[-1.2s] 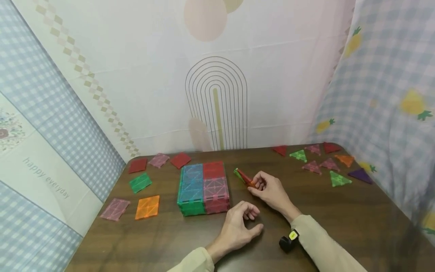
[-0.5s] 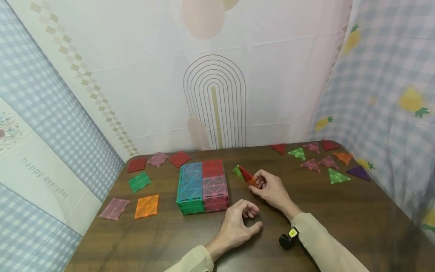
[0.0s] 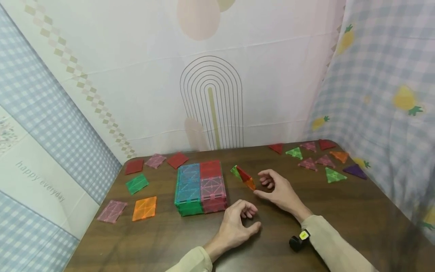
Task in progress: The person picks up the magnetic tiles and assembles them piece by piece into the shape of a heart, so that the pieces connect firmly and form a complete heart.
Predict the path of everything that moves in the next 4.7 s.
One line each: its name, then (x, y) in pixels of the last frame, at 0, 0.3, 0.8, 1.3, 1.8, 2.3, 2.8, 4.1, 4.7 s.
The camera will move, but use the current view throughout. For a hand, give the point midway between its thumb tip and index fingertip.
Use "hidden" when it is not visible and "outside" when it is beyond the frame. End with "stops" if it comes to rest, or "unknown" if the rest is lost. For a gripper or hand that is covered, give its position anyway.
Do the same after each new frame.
light green triangle tile: (334, 176) (334, 176) (333, 176) (333, 176) (333, 176) (332, 176) (333, 176) (328, 189) (326, 182)
pink triangle tile: (308, 164) (308, 164) (308, 164) (308, 164) (308, 164) (310, 165) (306, 170) (279, 203) (279, 203)
left hand: (259, 218) (262, 217) (285, 206) (310, 183) (309, 173) (313, 171) (307, 176) (288, 204) (288, 205)
right hand: (258, 183) (286, 184) (333, 178) (336, 178) (336, 178) (334, 179) (336, 179) (326, 186) (331, 182)

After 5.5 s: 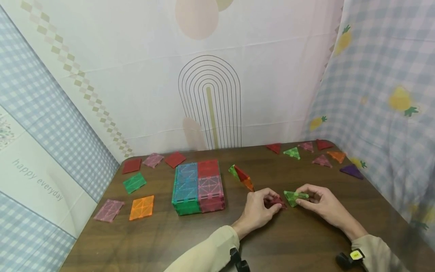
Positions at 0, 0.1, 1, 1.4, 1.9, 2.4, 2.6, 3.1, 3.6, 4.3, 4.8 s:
light green triangle tile: (293, 198) (292, 199) (291, 201) (291, 201) (292, 201) (291, 200) (291, 201) (291, 201) (291, 200) (299, 200) (298, 187)
pink triangle tile: (275, 202) (275, 202) (275, 203) (275, 202) (275, 202) (275, 202) (275, 202) (275, 202) (275, 202) (284, 203) (286, 186)
dark purple triangle tile: (351, 171) (351, 171) (351, 171) (351, 171) (352, 171) (347, 180) (348, 185) (336, 190) (308, 203) (311, 204) (308, 196)
right hand: (297, 198) (297, 199) (311, 182) (344, 170) (352, 173) (346, 183) (343, 181) (332, 190) (308, 205) (311, 204) (309, 197)

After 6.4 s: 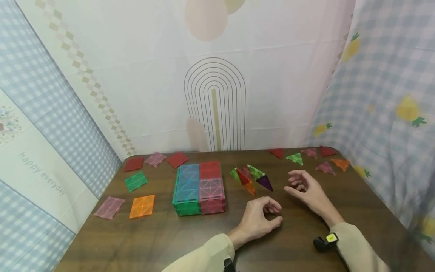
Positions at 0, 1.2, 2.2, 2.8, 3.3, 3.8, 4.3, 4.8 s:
light green triangle tile: (295, 159) (295, 159) (297, 159) (296, 183) (294, 210) (290, 211) (287, 207) (287, 207)
pink triangle tile: (325, 168) (325, 168) (325, 168) (324, 168) (326, 182) (325, 178) (322, 191) (307, 204)
left hand: (283, 213) (310, 179) (310, 170) (312, 196) (301, 216) (296, 209) (292, 207) (291, 207)
right hand: (289, 180) (331, 176) (330, 176) (326, 176) (323, 183) (326, 178) (317, 191) (307, 204)

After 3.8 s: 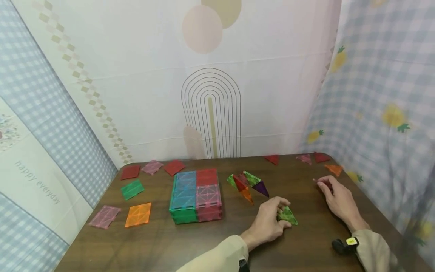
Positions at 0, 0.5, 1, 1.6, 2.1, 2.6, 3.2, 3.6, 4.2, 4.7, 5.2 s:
light green triangle tile: (286, 215) (283, 211) (283, 212) (282, 212) (281, 212) (281, 212) (281, 212) (282, 212) (282, 211) (283, 212) (295, 209)
pink triangle tile: (319, 182) (317, 195) (303, 208) (295, 210) (296, 210) (296, 210) (296, 210) (297, 210) (295, 210) (295, 212) (309, 208)
orange triangle tile: (334, 169) (334, 169) (334, 169) (334, 169) (334, 169) (334, 169) (331, 181) (332, 186) (312, 212) (307, 214) (320, 214)
right hand: (320, 182) (312, 195) (302, 208) (308, 194) (339, 172) (339, 172) (330, 182) (330, 182) (310, 211) (307, 216) (323, 209)

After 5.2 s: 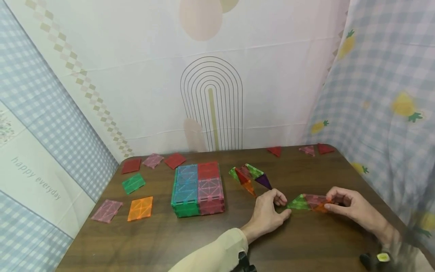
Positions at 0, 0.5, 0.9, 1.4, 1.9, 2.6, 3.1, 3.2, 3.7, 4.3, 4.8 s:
light green triangle tile: (298, 202) (292, 184) (270, 173) (261, 168) stops
pink triangle tile: (313, 201) (305, 186) (281, 175) (270, 169) stops
orange triangle tile: (324, 207) (315, 195) (289, 182) (278, 176) stops
red triangle tile: (275, 151) (275, 151) (275, 151) (275, 151) (275, 151) (274, 151) (301, 169) (304, 176) (296, 205) stops
right hand: (327, 203) (315, 193) (290, 181) (278, 177) (288, 165) (279, 159) (304, 176) (309, 183) (308, 204) (321, 165) (315, 158)

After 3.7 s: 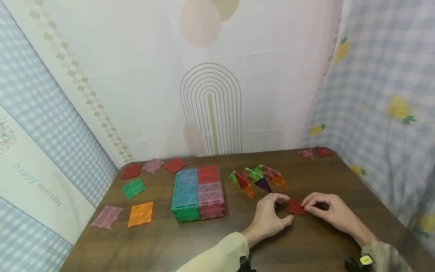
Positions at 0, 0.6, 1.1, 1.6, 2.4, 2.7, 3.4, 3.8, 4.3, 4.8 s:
pink triangle tile: (307, 153) (307, 153) (307, 153) (307, 154) (316, 183) (323, 190) (332, 196) (327, 191) (315, 201) (309, 208)
left hand: (292, 207) (293, 208) (293, 210) (293, 210) (299, 210) (297, 203) (299, 218) (299, 210) (294, 209) (294, 210)
right hand: (307, 206) (319, 168) (313, 161) (308, 163) (315, 184) (317, 189) (326, 189) (325, 186) (317, 200) (307, 206)

